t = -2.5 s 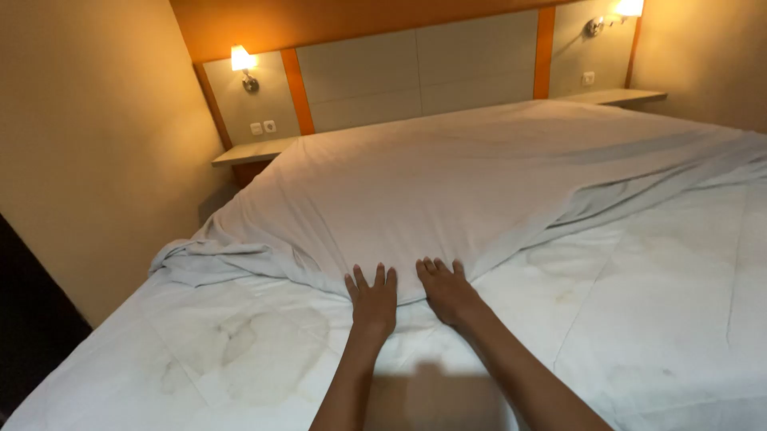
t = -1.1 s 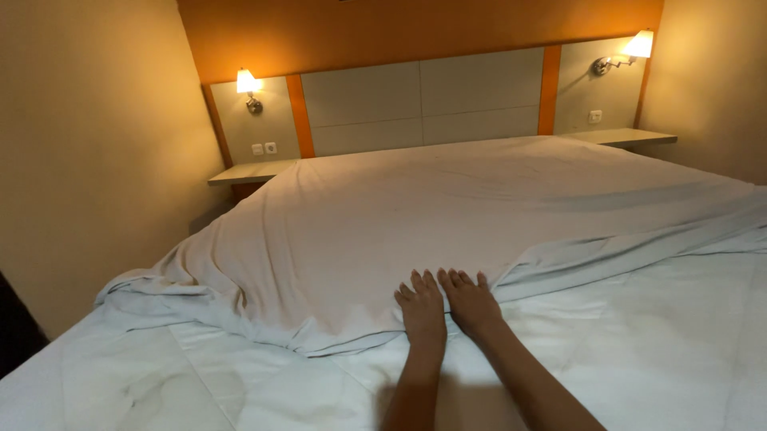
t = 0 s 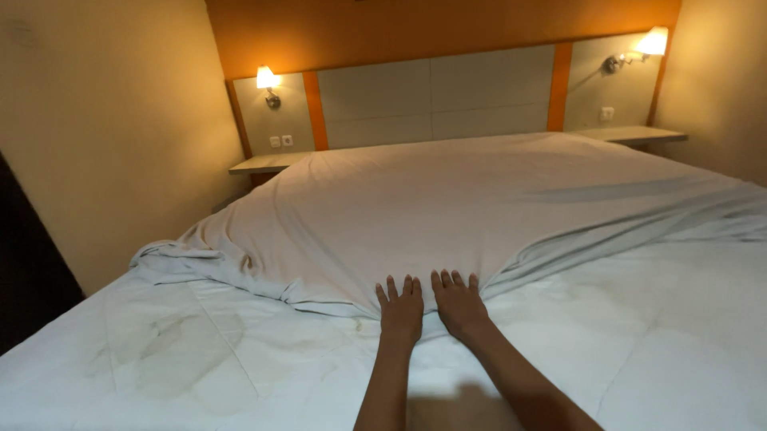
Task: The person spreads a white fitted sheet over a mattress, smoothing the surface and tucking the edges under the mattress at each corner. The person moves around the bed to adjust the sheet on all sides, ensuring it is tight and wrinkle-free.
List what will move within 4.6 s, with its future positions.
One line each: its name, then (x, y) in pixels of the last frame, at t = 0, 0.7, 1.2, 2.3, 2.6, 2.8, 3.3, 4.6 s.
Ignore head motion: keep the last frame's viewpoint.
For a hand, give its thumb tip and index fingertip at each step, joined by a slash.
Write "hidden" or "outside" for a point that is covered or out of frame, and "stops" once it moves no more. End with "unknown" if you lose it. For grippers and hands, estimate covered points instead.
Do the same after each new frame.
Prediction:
white fitted sheet: (425, 210) (434, 206) (433, 212) (466, 221) (470, 231) (480, 228) (495, 220) (504, 222)
left hand: (411, 307)/(413, 278) (437, 309)/(435, 270) (454, 298)/(451, 249) (477, 334)/(477, 293) (477, 343)/(474, 304) (476, 340)/(473, 293) (533, 316)/(528, 266) (547, 305)/(538, 277)
right hand: (446, 297)/(438, 270) (488, 286)/(473, 251) (498, 276)/(490, 237) (539, 318)/(517, 289) (535, 330)/(513, 300) (534, 334)/(519, 289) (576, 297)/(564, 255) (604, 295)/(586, 277)

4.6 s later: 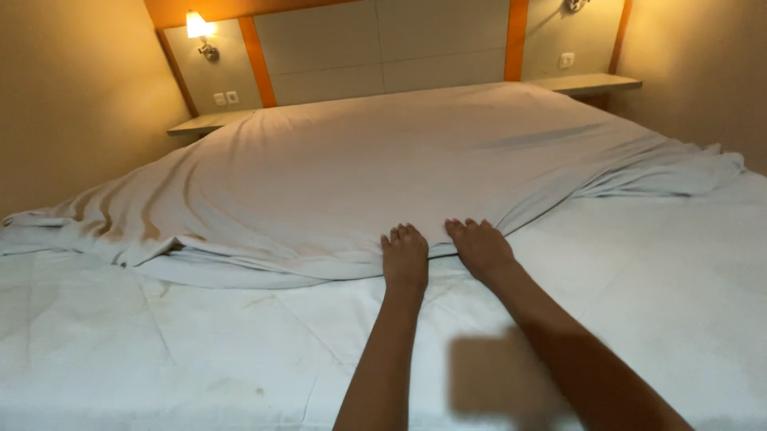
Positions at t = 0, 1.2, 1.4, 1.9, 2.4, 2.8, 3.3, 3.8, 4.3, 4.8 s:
white fitted sheet: (372, 170) (372, 176) (394, 166) (405, 160) (409, 155) (421, 152) (432, 153) (428, 153) (427, 158) (442, 158)
left hand: (413, 251)/(406, 224) (413, 268)/(404, 243) (417, 261)/(408, 234) (448, 234)/(438, 206) (466, 211)/(455, 194) (470, 210)/(458, 189) (469, 202)/(460, 185) (476, 206)/(470, 171) (484, 229)/(469, 203) (510, 250)/(488, 212)
right hand: (462, 239)/(451, 222) (457, 245)/(445, 230) (465, 241)/(454, 227) (503, 202)/(484, 180) (493, 194)/(479, 170) (485, 198)/(478, 174) (491, 202)/(486, 183) (496, 202)/(488, 173) (514, 217)/(501, 197) (548, 230)/(526, 204)

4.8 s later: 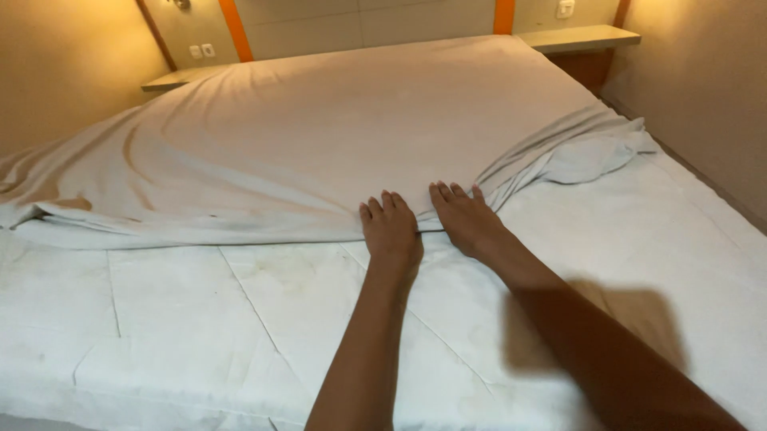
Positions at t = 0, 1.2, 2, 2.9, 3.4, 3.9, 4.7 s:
white fitted sheet: (342, 134) (353, 119) (396, 109) (451, 120) (476, 113) (448, 117) (444, 118)
left hand: (411, 232)/(391, 193) (472, 183)/(461, 144) (483, 187)/(471, 155) (524, 234)/(517, 204) (573, 262)/(542, 201) (576, 190)/(554, 179) (544, 180)/(526, 162)
right hand: (452, 212)/(435, 184) (495, 180)/(482, 133) (519, 169)/(515, 154) (587, 217)/(571, 197) (627, 242)/(599, 183) (589, 182)/(570, 159) (556, 176)/(544, 157)

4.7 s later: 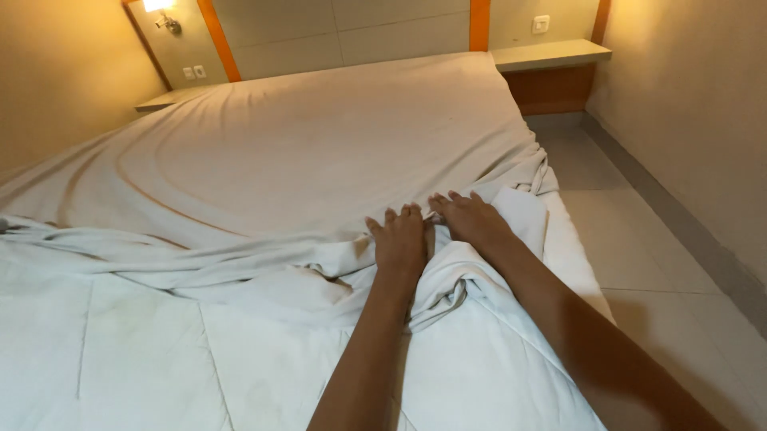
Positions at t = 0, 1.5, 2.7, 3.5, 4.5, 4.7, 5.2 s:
white fitted sheet: (318, 162) (302, 159) (320, 167) (409, 146) (410, 168) (390, 171) (385, 176)
left hand: (426, 225)/(412, 206) (474, 266)/(466, 240) (470, 237)/(477, 215) (468, 237)/(451, 217) (544, 291)/(531, 263) (534, 291)/(517, 247) (489, 317)/(496, 281)
right hand: (441, 222)/(431, 200) (503, 257)/(479, 231) (506, 218)/(491, 201) (498, 221)/(482, 214) (578, 277)/(560, 269) (554, 281)/(538, 249) (536, 302)/(517, 291)

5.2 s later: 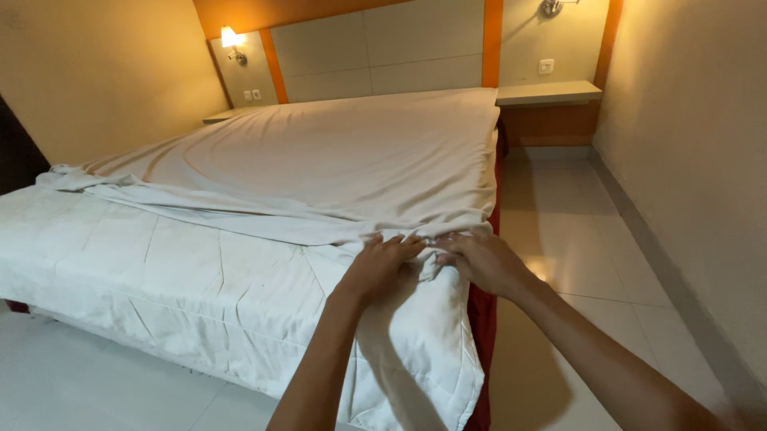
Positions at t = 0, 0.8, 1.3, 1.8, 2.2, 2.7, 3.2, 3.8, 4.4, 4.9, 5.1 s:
white fitted sheet: (342, 158) (339, 146) (348, 144) (349, 148) (349, 151) (337, 156) (347, 154) (342, 151) (325, 165) (358, 181) (374, 187)
left hand: (410, 269)/(422, 245) (388, 196)/(393, 194) (415, 195)/(416, 179) (407, 222)/(399, 209) (405, 220)/(396, 194) (409, 228)/(400, 196) (422, 231)/(411, 207) (408, 233)/(401, 202) (405, 253)/(399, 231) (420, 264)/(416, 241) (426, 280)/(422, 253)
right hand: (449, 262)/(438, 255) (415, 198)/(411, 185) (420, 189)/(412, 179) (413, 219)/(413, 200) (407, 223)/(410, 214) (415, 215)/(409, 211) (433, 226)/(417, 182) (441, 226)/(421, 203) (447, 244)/(429, 222) (478, 265)/(464, 236) (486, 277)/(471, 243)

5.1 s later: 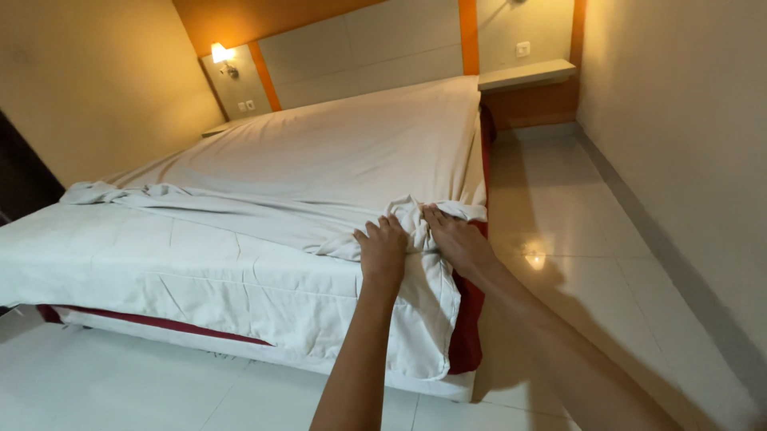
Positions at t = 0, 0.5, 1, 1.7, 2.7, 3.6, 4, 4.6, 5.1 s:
white fitted sheet: (338, 158) (333, 155) (319, 156) (306, 159) (297, 161) (303, 150) (297, 148) (309, 148) (306, 150)
left hand: (391, 240)/(386, 216) (399, 259)/(390, 220) (392, 250)/(377, 218) (383, 251)/(381, 255) (404, 252)/(400, 257) (360, 178)/(357, 170) (378, 187)/(376, 181) (382, 211)/(377, 196) (370, 197)/(365, 175)
right hand: (444, 232)/(428, 203) (452, 233)/(426, 201) (403, 247)/(397, 203) (411, 235)/(399, 230) (439, 243)/(422, 226) (401, 162)/(401, 158) (380, 180)/(376, 156) (399, 205)/(388, 189) (409, 190)/(399, 169)

